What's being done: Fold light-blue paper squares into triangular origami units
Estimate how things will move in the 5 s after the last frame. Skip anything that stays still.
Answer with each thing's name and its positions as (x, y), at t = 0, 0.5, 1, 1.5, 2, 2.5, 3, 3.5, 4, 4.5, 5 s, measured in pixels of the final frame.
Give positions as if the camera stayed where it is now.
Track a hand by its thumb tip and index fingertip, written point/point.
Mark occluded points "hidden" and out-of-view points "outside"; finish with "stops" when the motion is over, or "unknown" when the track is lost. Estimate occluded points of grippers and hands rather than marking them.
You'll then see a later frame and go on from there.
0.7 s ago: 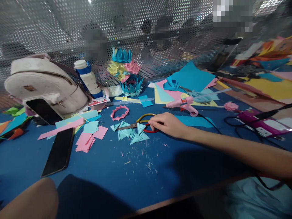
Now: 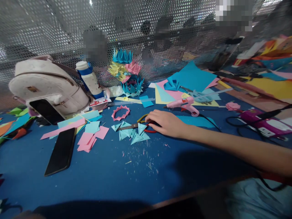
scissors with red and yellow handles: (138, 125) (139, 124) (153, 120) (159, 124) (153, 126) (154, 122) (161, 118) (157, 115) stops
light-blue paper square: hidden hidden hidden hidden hidden hidden hidden (95, 120) (94, 123) (94, 125) (101, 122)
light-blue folded paper triangle: (129, 132) (129, 132) (129, 132) (129, 132) (129, 132) (126, 124) (128, 126) stops
right hand: (149, 125)/(148, 124) (153, 122)/(152, 121) (165, 122)/(169, 120) (174, 125)/(175, 122) (168, 125)/(169, 122) (169, 122)/(170, 120) (177, 120)/(178, 118) (168, 121)/(173, 120) (169, 116)/(166, 115) stops

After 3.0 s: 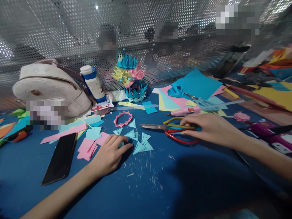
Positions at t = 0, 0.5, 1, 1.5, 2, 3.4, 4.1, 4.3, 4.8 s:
scissors with red and yellow handles: (166, 128) (160, 124) (158, 123) stops
light-blue paper square: hidden (96, 126) (95, 129) (94, 131) (101, 130) (145, 179) stops
light-blue origami paper square: hidden hidden hidden hidden hidden (95, 131) (95, 131) (95, 131) (104, 129)
left hand: (120, 149)/(133, 144) (96, 130)/(96, 124) unknown
right hand: (182, 131)/(183, 128) (172, 130)/(177, 129) (174, 125)/(171, 124) (173, 125)/(170, 126) (172, 125)/(169, 126) (174, 126)/(170, 128) (174, 126)/(171, 128) (174, 126)/(170, 128) (173, 198)/(150, 178)

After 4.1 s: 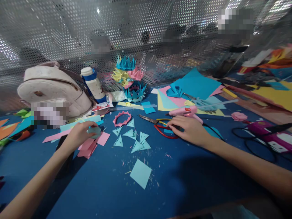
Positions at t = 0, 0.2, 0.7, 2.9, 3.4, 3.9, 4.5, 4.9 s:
light-blue paper square: (141, 173) (141, 173) (141, 173) (141, 173) (141, 173) (141, 173) (143, 157) (147, 149)
light-blue origami paper square: (95, 130) (95, 130) (104, 128) (142, 182) (135, 159) (128, 137) (126, 135) (135, 148)
left hand: (98, 130)/(97, 126) (98, 129)/(96, 127) (103, 125)/(101, 128) (149, 193)/(150, 185) unknown
right hand: (171, 125)/(168, 127) (171, 125)/(168, 127) (168, 193)/(147, 174) unknown

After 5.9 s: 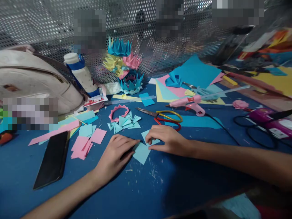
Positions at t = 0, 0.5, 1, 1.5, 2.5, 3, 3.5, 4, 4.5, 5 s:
left hand: (134, 149)/(141, 142) (134, 149)/(138, 151) (132, 173)/(136, 164) (131, 166)/(134, 155) (130, 166)/(135, 155) (130, 164)/(133, 151) (129, 165)/(134, 154) (131, 168)/(138, 158) (132, 171)/(138, 160) (132, 172)/(139, 160)
right hand: (148, 147)/(147, 144) (146, 152)/(141, 151) (147, 154)/(140, 155) (147, 158)/(144, 158) (147, 161)/(146, 162) (147, 160)/(144, 162) (148, 160)/(144, 161) (149, 164)/(144, 161) (141, 162)/(134, 153) (162, 164)/(155, 157)

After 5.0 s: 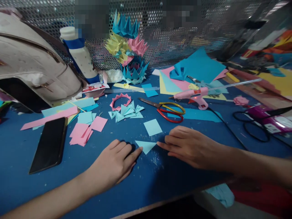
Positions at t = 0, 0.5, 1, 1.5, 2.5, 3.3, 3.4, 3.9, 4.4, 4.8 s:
light-blue origami paper square: (146, 147) (143, 146) (148, 151) (149, 154) (148, 152) (147, 152) (147, 152) (147, 153) stops
left hand: (136, 159)/(142, 148) (136, 162)/(143, 153) (134, 159)/(144, 151) (136, 163)/(144, 153) (134, 161)/(142, 151) (134, 160)/(142, 151) (134, 160)/(141, 150) (135, 163)/(142, 151) (133, 162)/(141, 151) (137, 165)/(144, 150)
right hand: (166, 152)/(158, 146) (144, 149)/(145, 140) (149, 145)/(145, 142) (150, 146)/(149, 147) (154, 151)/(148, 148) (154, 151)/(150, 151) (153, 151)/(150, 150) (153, 152)/(151, 151) (155, 151)/(150, 151) (155, 151)/(149, 151)

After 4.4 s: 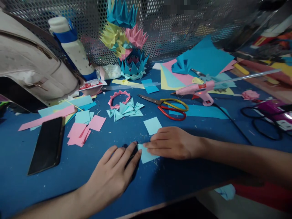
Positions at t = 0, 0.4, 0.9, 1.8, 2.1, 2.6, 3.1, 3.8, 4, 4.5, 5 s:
light-blue origami paper square: (147, 154) (149, 155) (149, 153) (149, 152) (150, 154) (152, 140) (150, 149) (148, 147) stops
left hand: (133, 163)/(141, 151) (137, 167)/(144, 150) (154, 192)/(150, 151) (156, 189)/(152, 152) (148, 148)/(148, 146) (154, 140)/(147, 141) (142, 152)/(143, 145) (141, 169)/(154, 160) (141, 170)/(152, 159) (141, 169)/(153, 154) (142, 171)/(153, 155)
right hand: (155, 152)/(150, 152) (155, 152)/(149, 151) (164, 156)/(151, 150) (166, 156)/(157, 149) (162, 151)/(160, 149) (164, 147)/(159, 142) (156, 146)/(153, 146) (148, 147)/(150, 144) (146, 146)/(149, 144) (146, 146)/(149, 142) (145, 145)/(149, 142)

